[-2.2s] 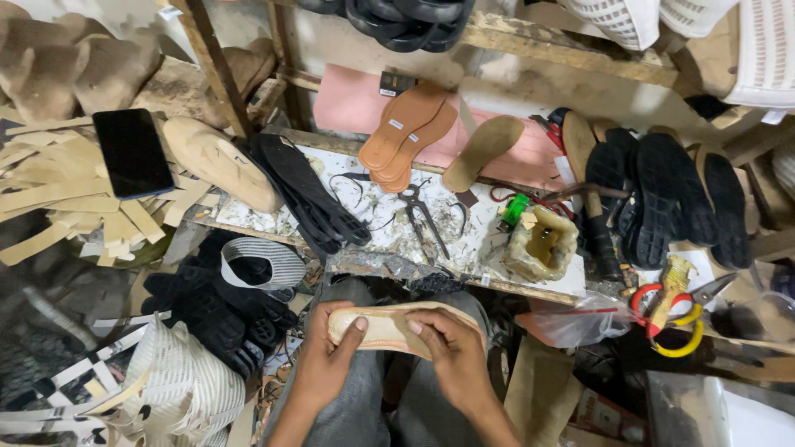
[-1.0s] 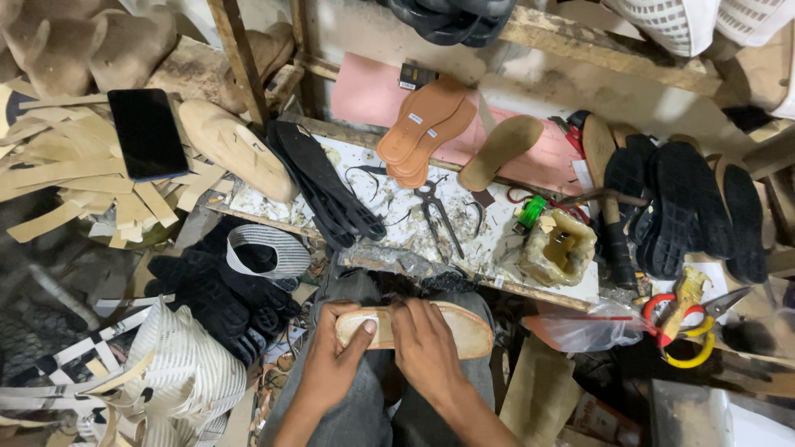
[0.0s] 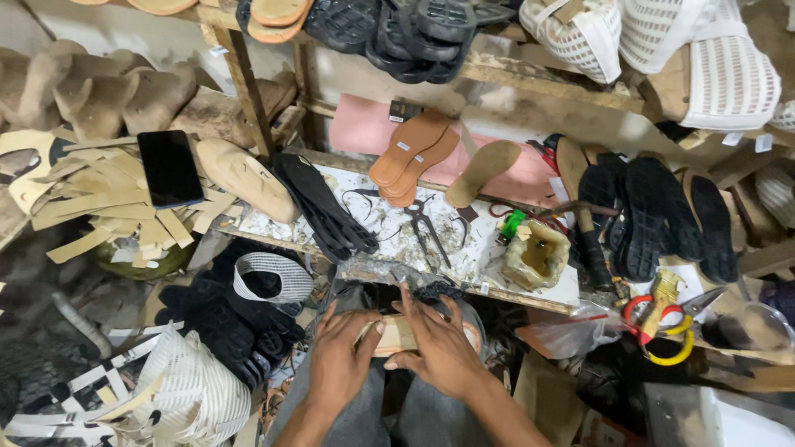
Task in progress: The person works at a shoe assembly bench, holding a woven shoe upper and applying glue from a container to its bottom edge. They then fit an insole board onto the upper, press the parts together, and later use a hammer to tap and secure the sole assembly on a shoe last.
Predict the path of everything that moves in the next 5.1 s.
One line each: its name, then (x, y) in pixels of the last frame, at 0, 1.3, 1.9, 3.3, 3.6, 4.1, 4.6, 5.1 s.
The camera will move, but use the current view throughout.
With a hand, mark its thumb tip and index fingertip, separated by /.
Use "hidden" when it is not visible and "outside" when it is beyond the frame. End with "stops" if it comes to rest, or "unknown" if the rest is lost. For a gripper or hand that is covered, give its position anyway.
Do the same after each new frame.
hammer with black-wrapped handle: (588, 242) (641, 226) (416, 354) (426, 355) (427, 357) (422, 336) (422, 347) (449, 345)
left hand: (379, 328)/(377, 319) (372, 327)/(369, 323) (374, 329)/(371, 325) (377, 325)/(368, 315) (375, 325)/(372, 319) (376, 332)/(370, 325) (376, 335)/(370, 326) (378, 336)/(380, 301)
right hand: (386, 367)/(407, 282) (630, 226)/(647, 209) (431, 377)/(428, 341) (432, 372)/(430, 333) (429, 369)/(428, 331) (424, 354)/(421, 311) (421, 363)/(420, 323) (449, 359)/(456, 323)

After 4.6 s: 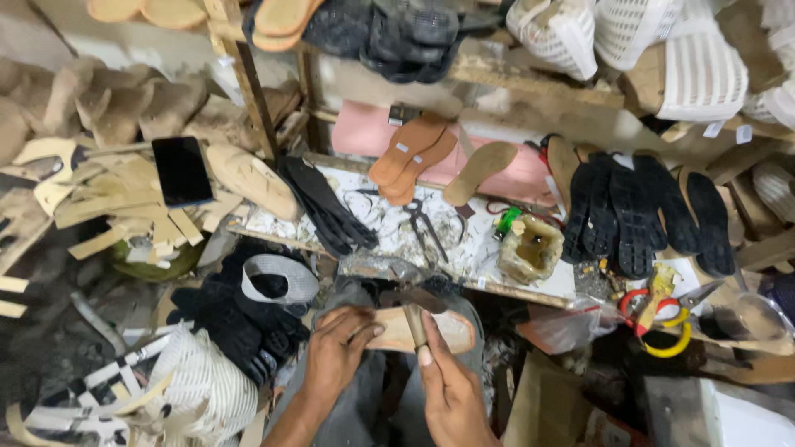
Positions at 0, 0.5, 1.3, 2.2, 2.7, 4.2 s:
tan insoles with orange edging: (397, 330) (396, 327) (383, 338) (363, 263) (388, 287) (364, 316)
hammer with black-wrapped handle: (420, 338) (446, 336) (458, 270) (425, 245) stops
left hand: (377, 329)/(371, 322) (379, 331)/(380, 297) (409, 373)/(437, 319) (313, 217)/(372, 207) (380, 281)/(391, 225) (382, 311)/(372, 264)
right hand: (419, 355)/(419, 317) (448, 351)/(454, 317) (452, 286)/(460, 253) (417, 343)/(413, 290) (387, 331)/(387, 302) (468, 212)/(475, 204)

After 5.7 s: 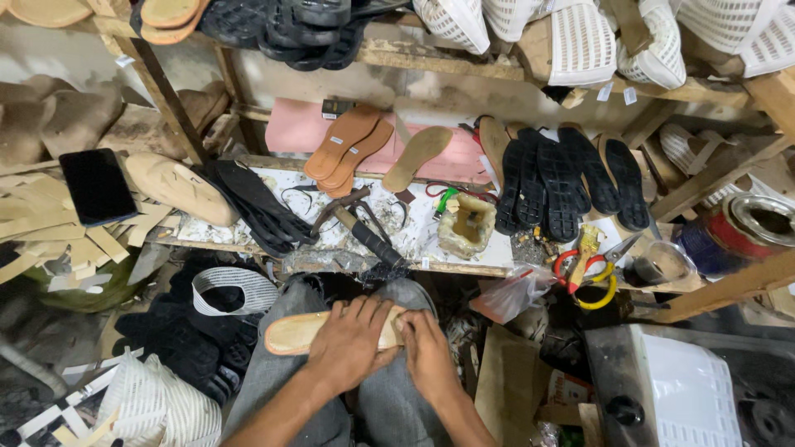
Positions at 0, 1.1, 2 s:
hammer with black-wrapped handle: (363, 232) (423, 292) (428, 359)
right hand: (403, 327)/(404, 322) (422, 309)/(426, 275) (430, 378)/(430, 345)

